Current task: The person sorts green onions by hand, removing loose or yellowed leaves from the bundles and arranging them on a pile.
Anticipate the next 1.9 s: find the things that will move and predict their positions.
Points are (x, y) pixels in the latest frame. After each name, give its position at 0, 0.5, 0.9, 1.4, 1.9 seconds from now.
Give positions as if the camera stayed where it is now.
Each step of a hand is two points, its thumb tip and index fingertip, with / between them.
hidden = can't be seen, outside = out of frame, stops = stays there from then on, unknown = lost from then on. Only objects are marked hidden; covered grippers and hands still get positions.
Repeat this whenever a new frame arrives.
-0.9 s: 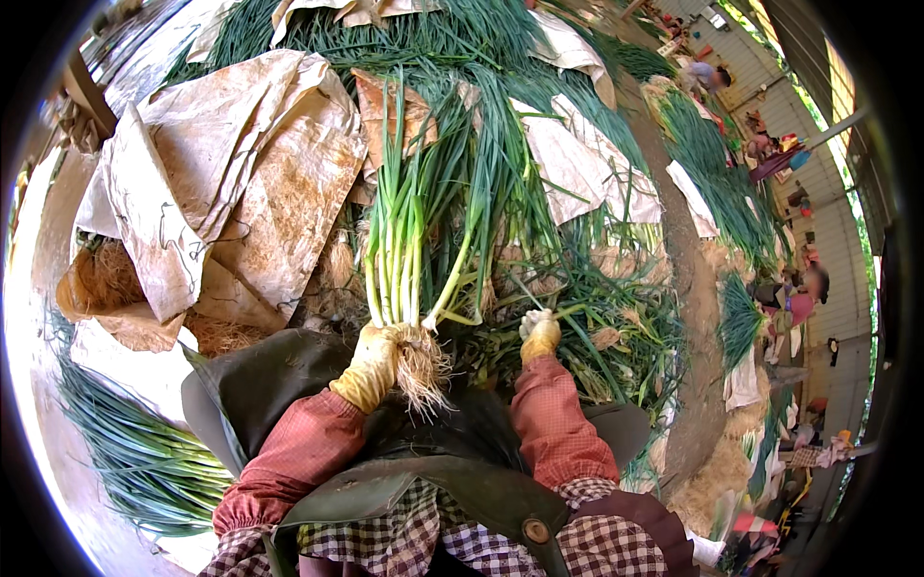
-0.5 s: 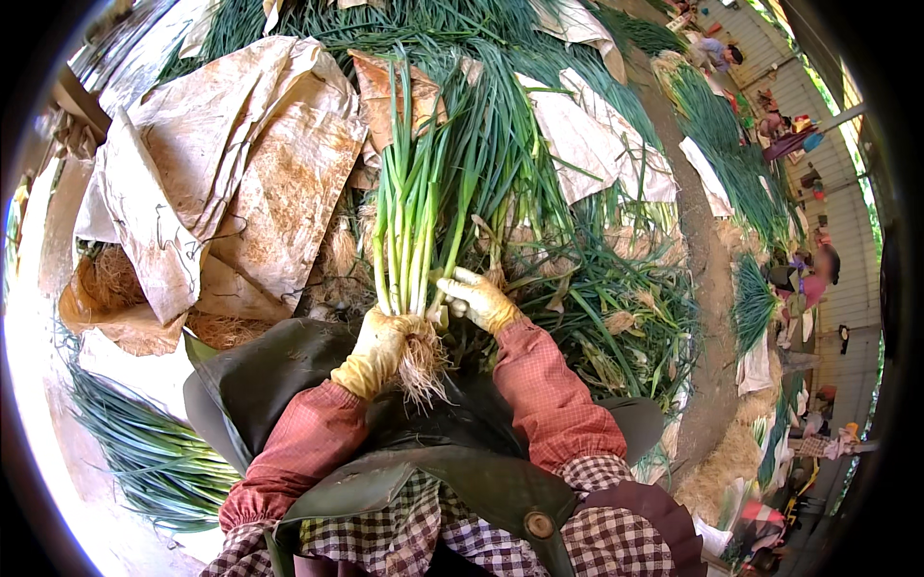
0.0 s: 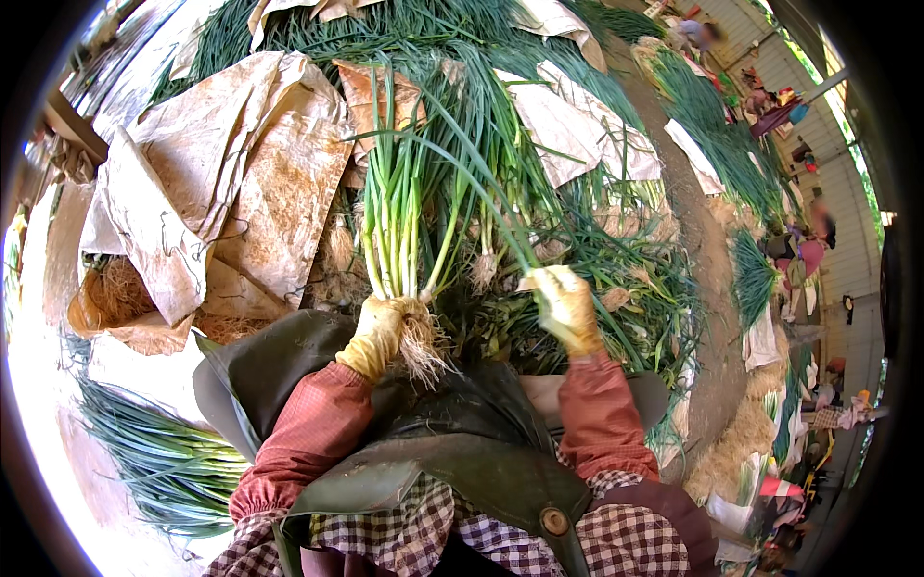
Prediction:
bunch of green onions: (401, 231) (404, 230) (422, 233) (431, 235) (406, 241)
left hand: (420, 302)/(422, 292) (415, 308)/(417, 298) (428, 316)/(437, 310) (423, 302)/(441, 288) (432, 331)/(440, 329)
right hand: (537, 290)/(536, 290) (427, 307)/(432, 300) (446, 298)/(438, 290) (452, 312)/(454, 309) (451, 292)/(455, 281)

